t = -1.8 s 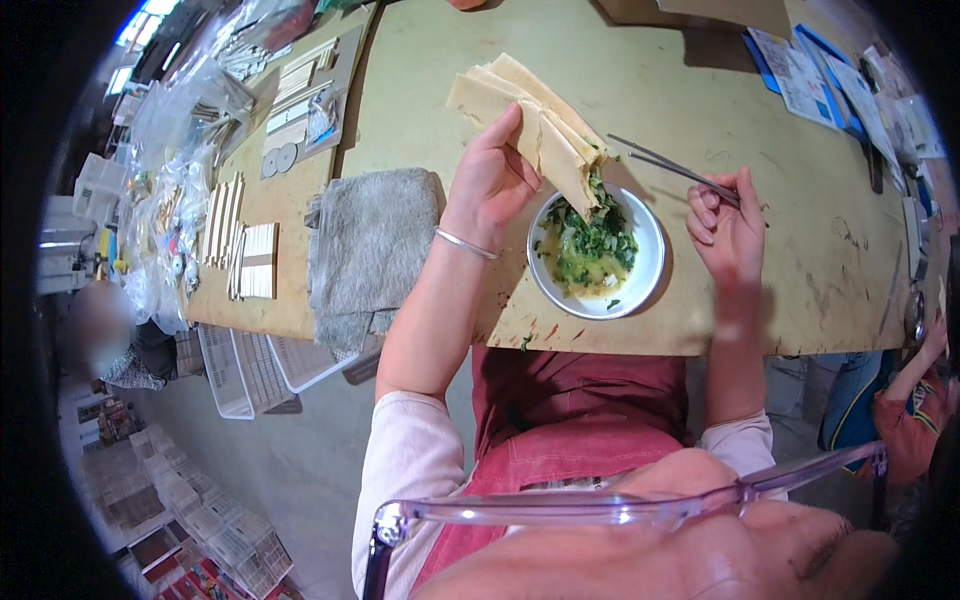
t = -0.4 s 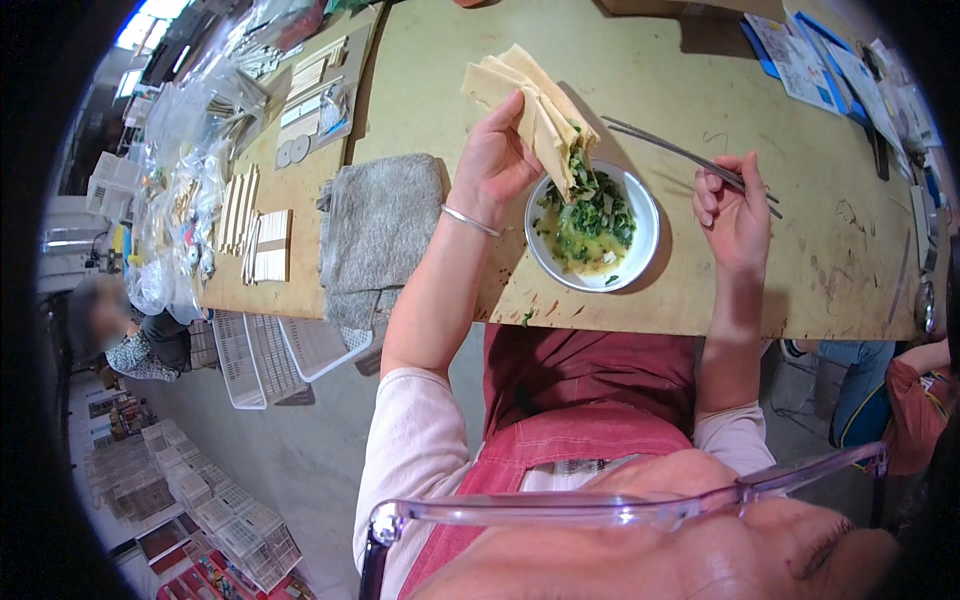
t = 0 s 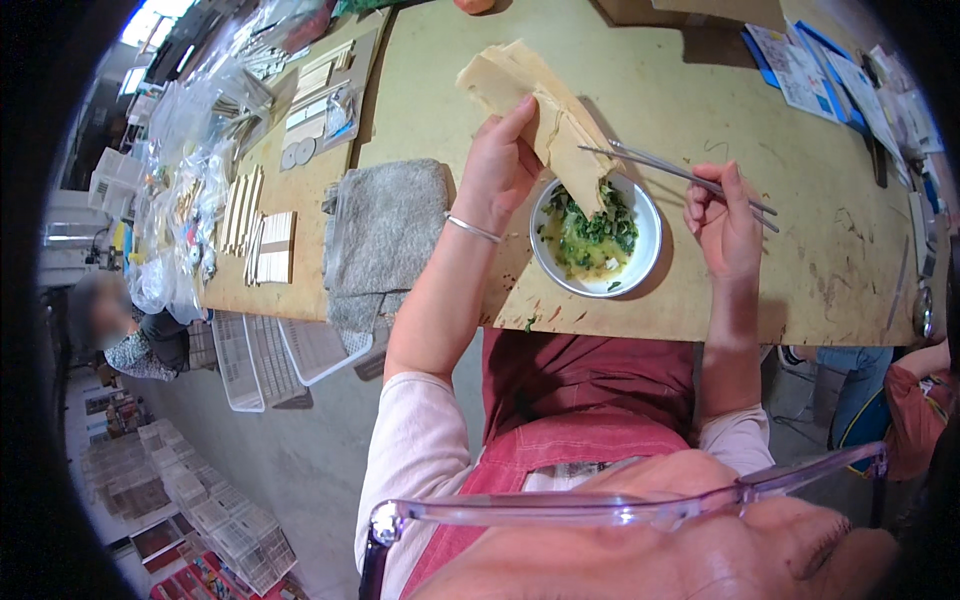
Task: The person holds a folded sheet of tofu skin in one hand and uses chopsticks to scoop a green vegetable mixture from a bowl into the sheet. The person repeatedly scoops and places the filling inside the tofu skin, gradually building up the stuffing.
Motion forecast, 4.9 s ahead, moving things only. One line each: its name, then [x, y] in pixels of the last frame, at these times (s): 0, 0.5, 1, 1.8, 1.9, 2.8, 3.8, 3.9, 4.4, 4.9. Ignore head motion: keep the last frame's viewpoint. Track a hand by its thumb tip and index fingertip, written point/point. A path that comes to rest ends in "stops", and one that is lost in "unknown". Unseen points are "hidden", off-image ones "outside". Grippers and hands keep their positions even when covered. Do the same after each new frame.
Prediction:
folded tofu skin wrap: [546, 120] [550, 125] [561, 155] [582, 191] [586, 198] [575, 188] [566, 168] [545, 141] [535, 118] [543, 117]
pair of metal chopsticks: [682, 175] [682, 146] [684, 157] [702, 190] [707, 202] [704, 238] [689, 190] [698, 151] [714, 225] [668, 281]
left hand: [527, 100]/[548, 97] [529, 95]/[556, 96] [534, 112]/[566, 118] [544, 138]/[593, 121] [547, 141]/[596, 125] [554, 148]/[599, 134] [527, 135]/[567, 120] [503, 119]/[529, 109] [500, 117]/[523, 110] [508, 114]/[534, 112]
right hand: [734, 169]/[699, 172] [727, 123]/[694, 135] [736, 133]/[704, 146] [766, 148]/[738, 169] [770, 155]/[743, 177] [775, 158]/[748, 187] [760, 149]/[731, 171] [754, 133]/[732, 152] [753, 196]/[731, 215] [654, 258]/[655, 266]

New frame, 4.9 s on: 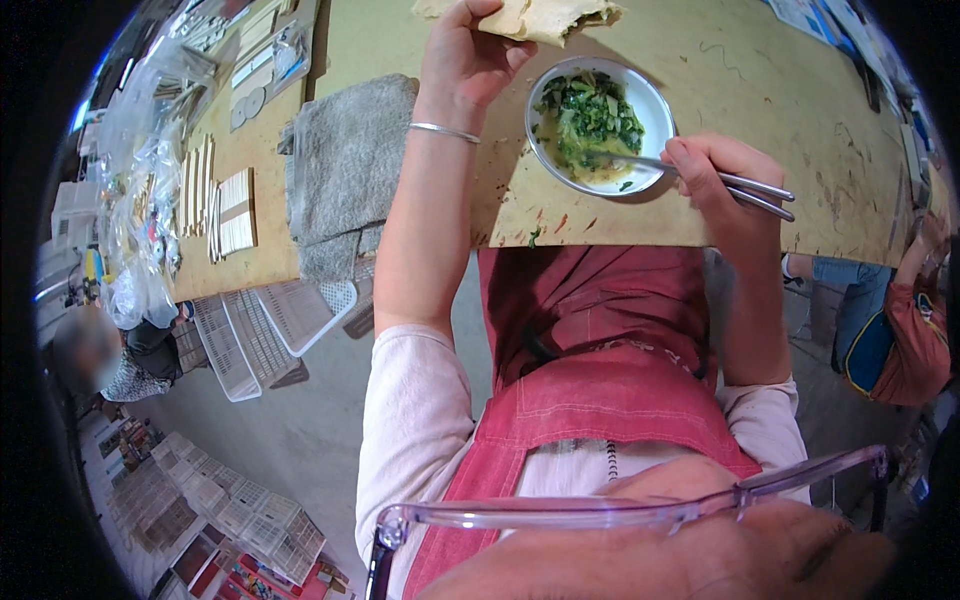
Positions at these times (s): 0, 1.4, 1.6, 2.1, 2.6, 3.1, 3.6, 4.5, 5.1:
pair of metal chopsticks: [694, 174] [706, 157] [716, 176] [732, 173] [714, 166] [728, 184] [720, 166] [728, 162] [732, 162]
right hand: [678, 147]/[675, 159] [703, 123]/[690, 141] [708, 134]/[696, 154] [721, 137]/[719, 155] [695, 143]/[697, 145] [724, 154]/[716, 163] [725, 142]/[712, 146] [733, 129]/[713, 140] [743, 124]/[719, 142]

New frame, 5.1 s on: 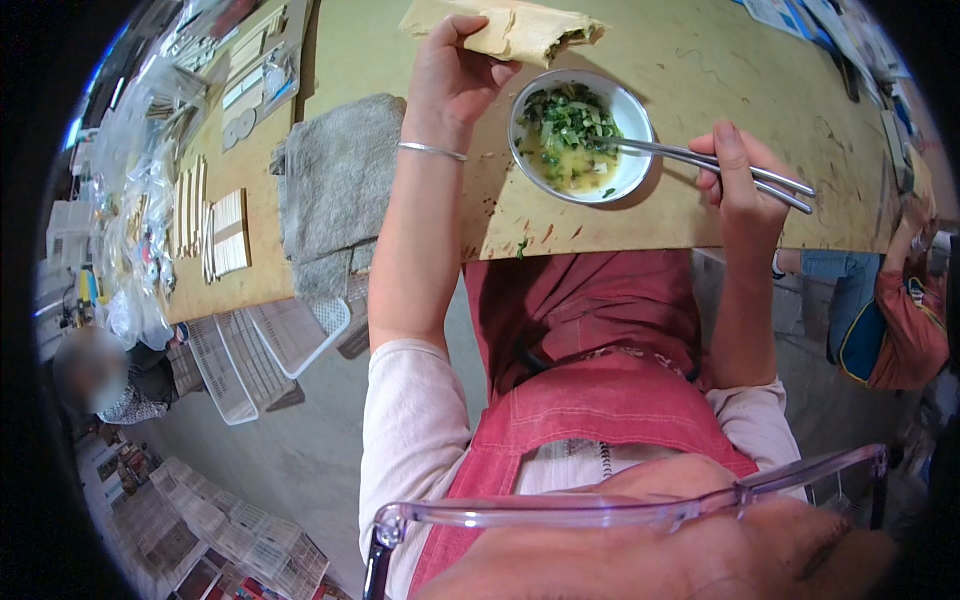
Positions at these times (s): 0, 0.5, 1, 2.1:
pair of metal chopsticks: [711, 162] [706, 163] [709, 175] [693, 169]
right hand: [719, 124]/[697, 144] [710, 124]/[688, 142] [708, 134]/[693, 154] [693, 135]/[679, 153]

